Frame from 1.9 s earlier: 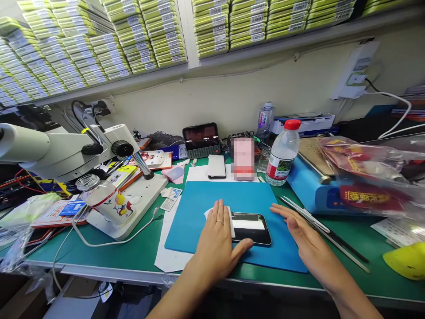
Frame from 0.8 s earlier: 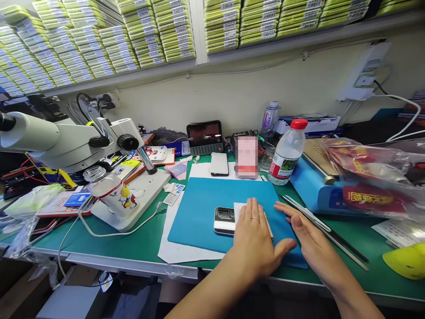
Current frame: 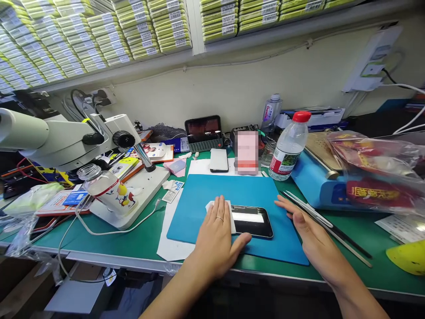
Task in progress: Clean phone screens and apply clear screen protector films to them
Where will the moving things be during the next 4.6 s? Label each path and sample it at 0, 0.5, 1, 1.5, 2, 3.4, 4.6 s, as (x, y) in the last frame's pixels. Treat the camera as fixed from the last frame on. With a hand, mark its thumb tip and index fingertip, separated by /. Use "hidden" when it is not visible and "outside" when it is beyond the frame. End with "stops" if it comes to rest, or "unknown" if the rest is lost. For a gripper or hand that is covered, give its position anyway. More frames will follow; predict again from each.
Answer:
white cleaning wipe: (220, 214) (251, 221) (220, 212) (246, 227) (253, 218) (207, 206) (203, 211)
left hand: (249, 232)/(229, 201) (311, 256)/(271, 210) (255, 228)/(229, 198) (295, 261)/(261, 214) (298, 243)/(268, 208) (222, 228)/(219, 199) (217, 231)/(216, 202)
right hand: (292, 209)/(273, 202) (292, 208)/(272, 202) (293, 207)/(272, 200) (293, 210)/(274, 204) (299, 213)/(283, 196) (286, 206)/(283, 190) (216, 202)/(213, 206)

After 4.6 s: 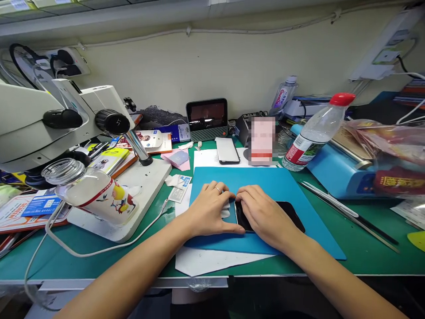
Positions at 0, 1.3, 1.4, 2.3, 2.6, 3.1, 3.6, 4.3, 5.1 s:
white cleaning wipe: (225, 211) (225, 212) (226, 212) (227, 213) (226, 213) (225, 212) (226, 212) (226, 213) (221, 201)
left hand: (247, 236)/(239, 200) (245, 237)/(241, 200) (246, 237)/(241, 200) (249, 236)/(245, 201) (248, 235)/(246, 202) (246, 237)/(239, 201) (246, 237)/(242, 202) (248, 234)/(246, 201) (241, 207)/(232, 181)
right hand: (242, 201)/(235, 205) (243, 201)/(236, 202) (244, 201)/(237, 202) (246, 199)/(242, 203) (250, 199)/(242, 202) (242, 202)/(235, 205) (243, 202)/(237, 204) (243, 203)/(239, 205) (266, 181)/(263, 140)

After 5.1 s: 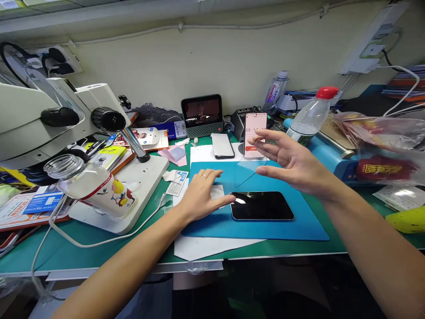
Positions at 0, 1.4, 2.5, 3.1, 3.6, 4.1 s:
white cleaning wipe: (216, 191) (232, 178) (280, 203) (257, 209) (237, 213) (236, 205)
clear screen protector with black rim: (248, 165) (258, 178) stops
left hand: (234, 197)/(226, 173) (232, 186)/(233, 189) (335, 241)/(286, 193) unknown
right hand: (255, 170)/(253, 132) (282, 174)/(276, 160) (300, 173)/(277, 165) (297, 173)/(276, 167) (288, 175)/(274, 168) (289, 174)/(275, 167)

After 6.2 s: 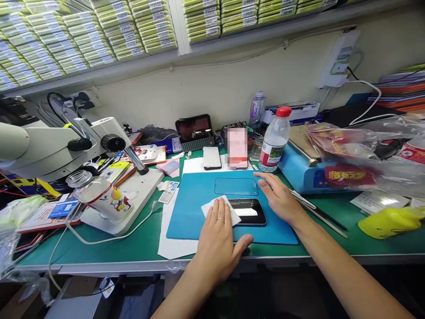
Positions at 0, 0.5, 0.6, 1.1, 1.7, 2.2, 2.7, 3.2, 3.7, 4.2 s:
white cleaning wipe: (221, 210) (251, 218) (245, 220) (230, 207) (237, 221) (231, 207) (253, 217) (210, 216) (209, 210) (205, 208)
left hand: (251, 234)/(229, 201) (299, 258)/(263, 210) (286, 263)/(255, 213) (270, 238)/(241, 201) (274, 262)/(246, 215) (271, 234)/(241, 199) (298, 258)/(262, 209) (233, 236)/(217, 206) (229, 227)/(219, 202) (215, 223)/(213, 204)
right hand: (259, 179)/(251, 174) (261, 177)/(252, 174) (262, 178)/(252, 174) (259, 178)/(250, 174) (260, 178)/(251, 175) (260, 178)/(251, 175) (258, 179)/(252, 175) (250, 187)/(245, 186) (257, 225)/(247, 194) (252, 224)/(247, 194)

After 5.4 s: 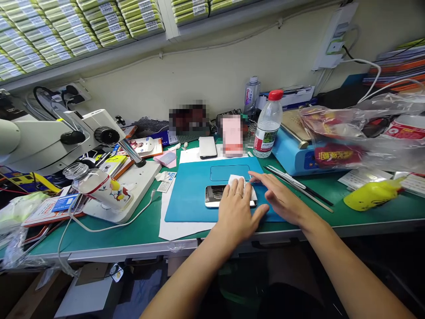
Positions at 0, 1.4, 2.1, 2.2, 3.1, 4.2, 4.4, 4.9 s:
white cleaning wipe: (240, 186) (208, 194) (245, 192) (244, 194) (216, 188) (206, 195) (207, 190) (239, 186)
left hand: (269, 205)/(250, 182) (223, 214)/(216, 191) (270, 219)/(256, 189) (266, 222)/(255, 193) (236, 205)/(224, 185) (221, 210)/(213, 191) (221, 204)/(214, 187) (273, 201)/(248, 181)
right hand: (266, 194)/(246, 173) (262, 191)/(243, 178) (260, 191)/(246, 180) (260, 191)/(246, 180) (258, 186)/(245, 179) (258, 187)/(247, 179) (255, 188)/(247, 179) (270, 189)/(247, 177)

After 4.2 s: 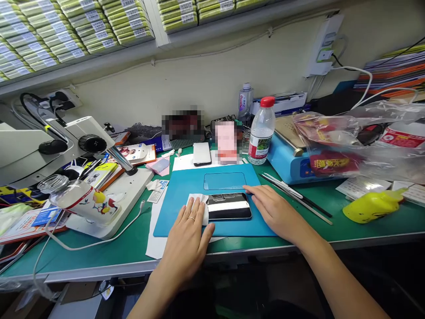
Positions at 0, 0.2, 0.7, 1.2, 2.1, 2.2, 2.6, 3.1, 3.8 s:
white cleaning wipe: (198, 206) (199, 201) (233, 196) (215, 215) (200, 198) (200, 197) (200, 193) (196, 189) (196, 181)
smartphone with black screen and pale back: (226, 206) (226, 206) (226, 206) (226, 206) (224, 202) (224, 201) (222, 193) (222, 191) (221, 188)
left hand: (213, 223)/(206, 201) (214, 216)/(206, 196) (267, 214)/(243, 191) (241, 247)/(226, 212) (203, 211)/(207, 196) (203, 208)/(207, 196) (202, 196)/(207, 196) (202, 190)/(199, 200) (200, 182)/(201, 191)
right hand: (252, 197)/(241, 188) (249, 199)/(240, 188) (263, 202)/(241, 187) (260, 203)/(241, 191) (242, 208)/(236, 188) (242, 205)/(236, 186) (245, 199)/(237, 185) (245, 198)/(238, 181) (246, 197)/(241, 174)

